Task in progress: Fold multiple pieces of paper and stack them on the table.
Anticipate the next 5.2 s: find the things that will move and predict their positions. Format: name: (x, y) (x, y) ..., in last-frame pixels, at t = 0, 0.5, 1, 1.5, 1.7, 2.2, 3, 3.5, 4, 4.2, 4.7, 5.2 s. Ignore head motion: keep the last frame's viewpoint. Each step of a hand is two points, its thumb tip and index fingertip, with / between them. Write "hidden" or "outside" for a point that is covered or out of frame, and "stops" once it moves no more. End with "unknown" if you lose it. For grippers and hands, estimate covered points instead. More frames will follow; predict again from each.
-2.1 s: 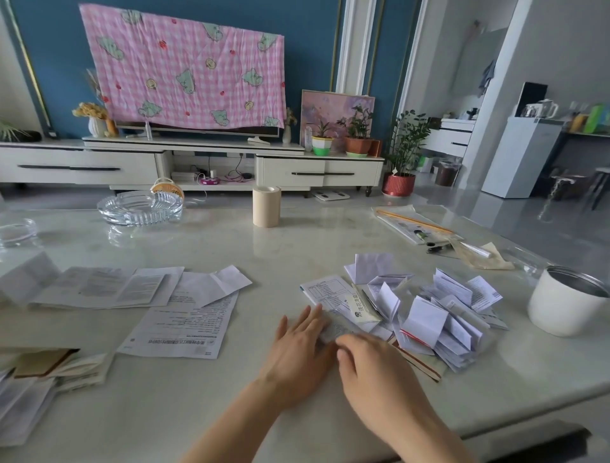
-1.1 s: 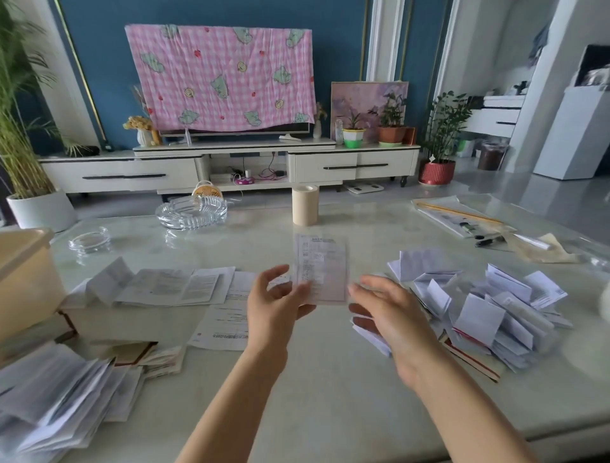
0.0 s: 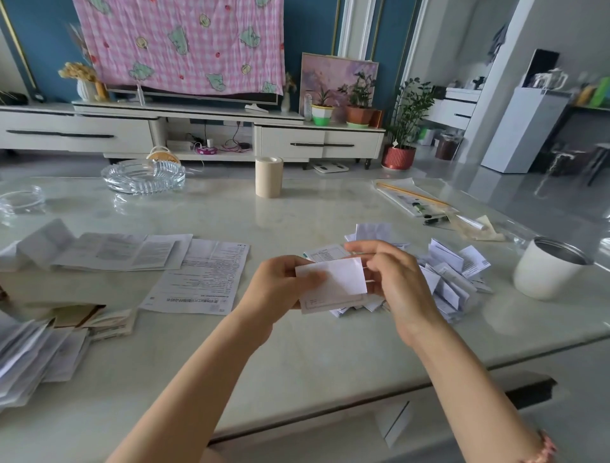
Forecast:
small printed paper slip: (332, 284) (326, 268) (326, 271) (324, 273) (332, 268) (345, 273) (340, 282) (331, 291) (351, 253) (343, 267) (328, 289) (336, 291)
left hand: (323, 274)/(323, 276) (303, 262)/(315, 258) (304, 263)/(314, 262) (279, 233)/(326, 271) (311, 241)/(312, 248) (332, 272)/(337, 247) (324, 260)/(331, 257) (321, 253)/(317, 245) (293, 268)/(304, 261) (293, 277)/(304, 273) (329, 315)/(326, 294) (331, 309)/(322, 288)
right hand: (367, 259)/(341, 251) (361, 265)/(341, 243) (347, 248)/(337, 242) (331, 261)/(333, 268) (339, 246)/(348, 270) (337, 265)/(335, 242) (347, 272)/(341, 262) (333, 290)/(327, 288) (359, 252)/(361, 239) (355, 264)/(352, 254) (339, 291)/(352, 282) (345, 312)/(341, 302)

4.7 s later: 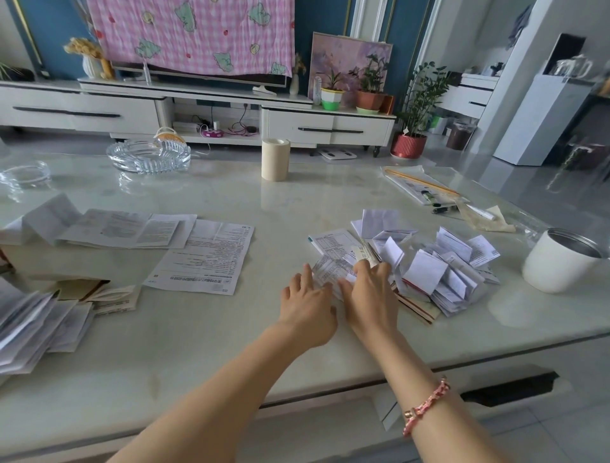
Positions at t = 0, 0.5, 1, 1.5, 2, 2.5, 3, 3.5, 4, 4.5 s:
small printed paper slip: (333, 273) (340, 276) (341, 272) (353, 245) stops
long creased instruction leaflet: (100, 227) (100, 227) (100, 227) (100, 227) (100, 227) (100, 229) (110, 229) (128, 235) (147, 236) (237, 204)
left hand: (332, 299)/(330, 278) (335, 293)/(326, 273) (341, 288)/(338, 260) (216, 260)/(205, 247) (200, 253)/(189, 250) (202, 232)/(192, 216) (215, 257)/(189, 248) (219, 250)/(187, 239) (190, 247)/(196, 253) (227, 215)/(236, 214)
right hand: (343, 275)/(356, 267) (349, 297)/(345, 287) (358, 283)/(350, 280) (311, 245)/(307, 225) (249, 255)/(239, 250) (252, 262)/(242, 261) (253, 274)/(245, 277) (254, 273)/(246, 275) (262, 276)/(252, 277) (271, 226)/(260, 242)

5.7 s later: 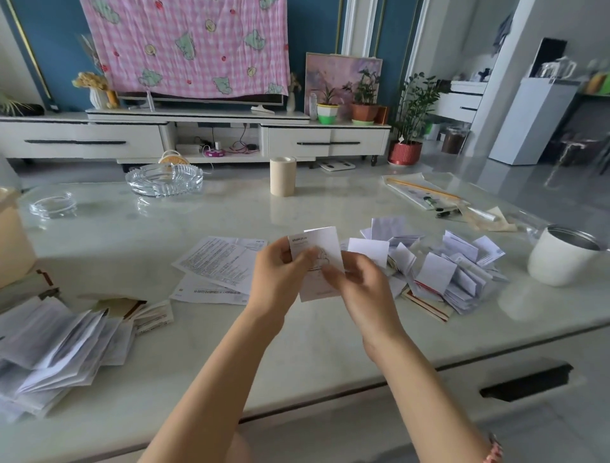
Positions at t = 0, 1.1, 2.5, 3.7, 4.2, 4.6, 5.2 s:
long creased instruction leaflet: (317, 263) (332, 272) (339, 269) hidden hidden hidden hidden
white printed instruction sheet: (219, 263) (219, 263) (239, 252) (329, 274) (341, 265) (356, 272) (394, 255)
printed sheet with barcode: (207, 291) (207, 291) (207, 291) (207, 291) (207, 291) (207, 291) (225, 261)
left hand: (313, 250)/(320, 254) (314, 263)/(318, 257) (240, 258)/(246, 273) (305, 248)/(313, 267) (314, 284)/(317, 283) (271, 281)/(242, 262) (226, 274)/(229, 272)
right hand: (321, 263)/(324, 252) (342, 270)/(338, 267) (347, 264)/(338, 259) (346, 281)/(329, 272) (355, 277)/(340, 263) (370, 281)/(371, 271) (366, 268)/(359, 254)

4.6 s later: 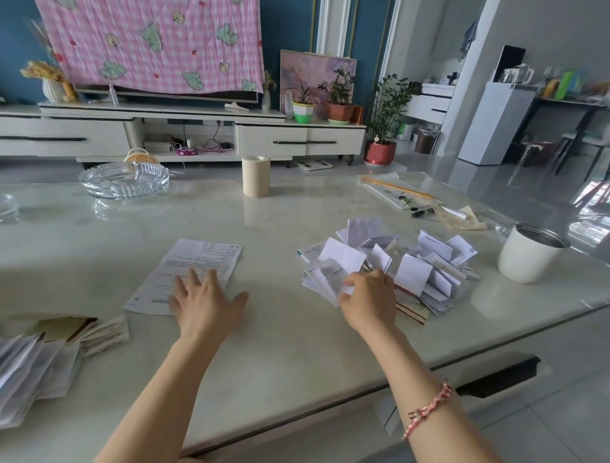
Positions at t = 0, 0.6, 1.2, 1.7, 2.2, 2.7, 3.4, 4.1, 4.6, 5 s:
white printed instruction sheet: (330, 280) (368, 267) (368, 267) (368, 267) (368, 267) (368, 267) (368, 267) (368, 267) (365, 242) (352, 250)
printed sheet with barcode: (185, 273) (186, 271) (287, 269) (306, 268) (306, 303) (276, 294) (308, 277) (272, 280) (260, 287) (250, 286)
left hand: (242, 289)/(210, 269) (191, 283)/(195, 281) (268, 257)/(267, 258) (287, 262)/(270, 249) (297, 268)/(305, 286) (270, 275)/(282, 267) (276, 266)/(288, 275) (275, 279)/(289, 282) (265, 287)/(267, 286) (254, 286)/(263, 279)
right hand: (347, 285)/(347, 274) (342, 273)/(334, 259) (330, 255)/(370, 230) (313, 263)/(306, 261) (328, 294)/(308, 292) (281, 294)/(280, 298) (328, 275)/(325, 274) (321, 287)/(326, 261) (362, 283)/(350, 266) (367, 262)/(358, 259)

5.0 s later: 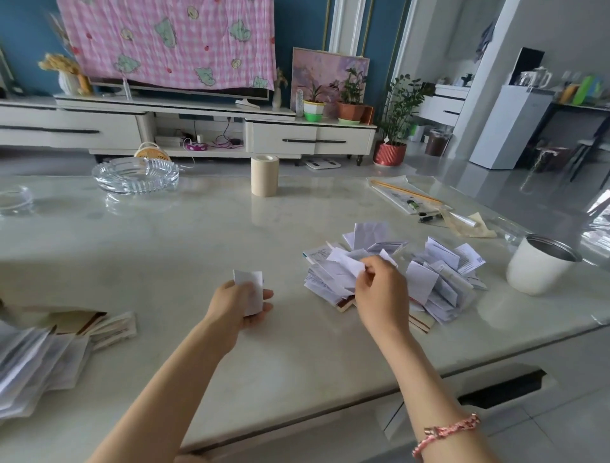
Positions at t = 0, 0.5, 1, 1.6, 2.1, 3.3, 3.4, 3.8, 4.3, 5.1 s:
long creased instruction leaflet: hidden hidden hidden (315, 282) (334, 276) (324, 258) (314, 266) (310, 279) hidden hidden
white printed instruction sheet: (351, 265) (290, 272) (287, 278) hidden hidden hidden hidden hidden hidden hidden
printed sheet with barcode: (249, 291) (267, 266) (270, 271) (270, 281) (271, 280) (257, 262) (276, 267) (281, 281) (270, 287) (265, 296)
left hand: (253, 289)/(262, 283) (271, 259)/(286, 257) (269, 260)/(284, 260) (272, 275)/(285, 272) (272, 270)/(274, 268) (257, 255)/(271, 250) (276, 257)/(287, 254) (287, 263)/(284, 260) (280, 269)/(294, 274) (272, 275)/(283, 276)
right hand: (366, 269)/(358, 267) (304, 288)/(303, 272) (296, 285)/(288, 281) (322, 275)/(322, 272) (364, 264)/(354, 252) (329, 276)/(326, 261) (320, 282)/(315, 267) (315, 266)/(299, 265) (281, 287)/(277, 284) (346, 278)/(343, 291)

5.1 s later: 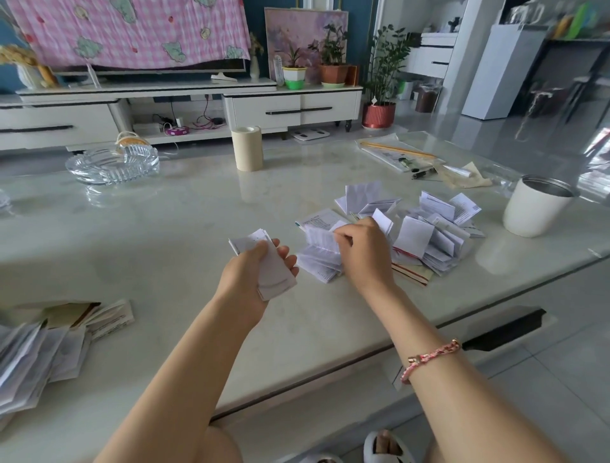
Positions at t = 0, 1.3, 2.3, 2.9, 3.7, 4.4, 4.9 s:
small printed paper slip: (329, 232) (299, 239) hidden hidden hidden hidden hidden
printed sheet with barcode: (264, 264) (273, 258) (279, 253) (270, 260) (288, 255) stops
white certificate slip with printed border: hidden hidden (321, 223) (321, 223) (317, 227) (323, 231) (333, 228)
left hand: (269, 243)/(280, 243) (284, 234)/(293, 242) (267, 214)/(289, 239) (266, 231)/(280, 233) (292, 221)/(310, 230) (280, 214)/(305, 221) (282, 216)/(307, 224)
right hand: (346, 239)/(344, 252) (307, 241)/(320, 231) (300, 240)/(301, 238) (290, 244)/(295, 250) (308, 239)/(316, 226) (331, 227)/(330, 229) (347, 211)/(345, 229)

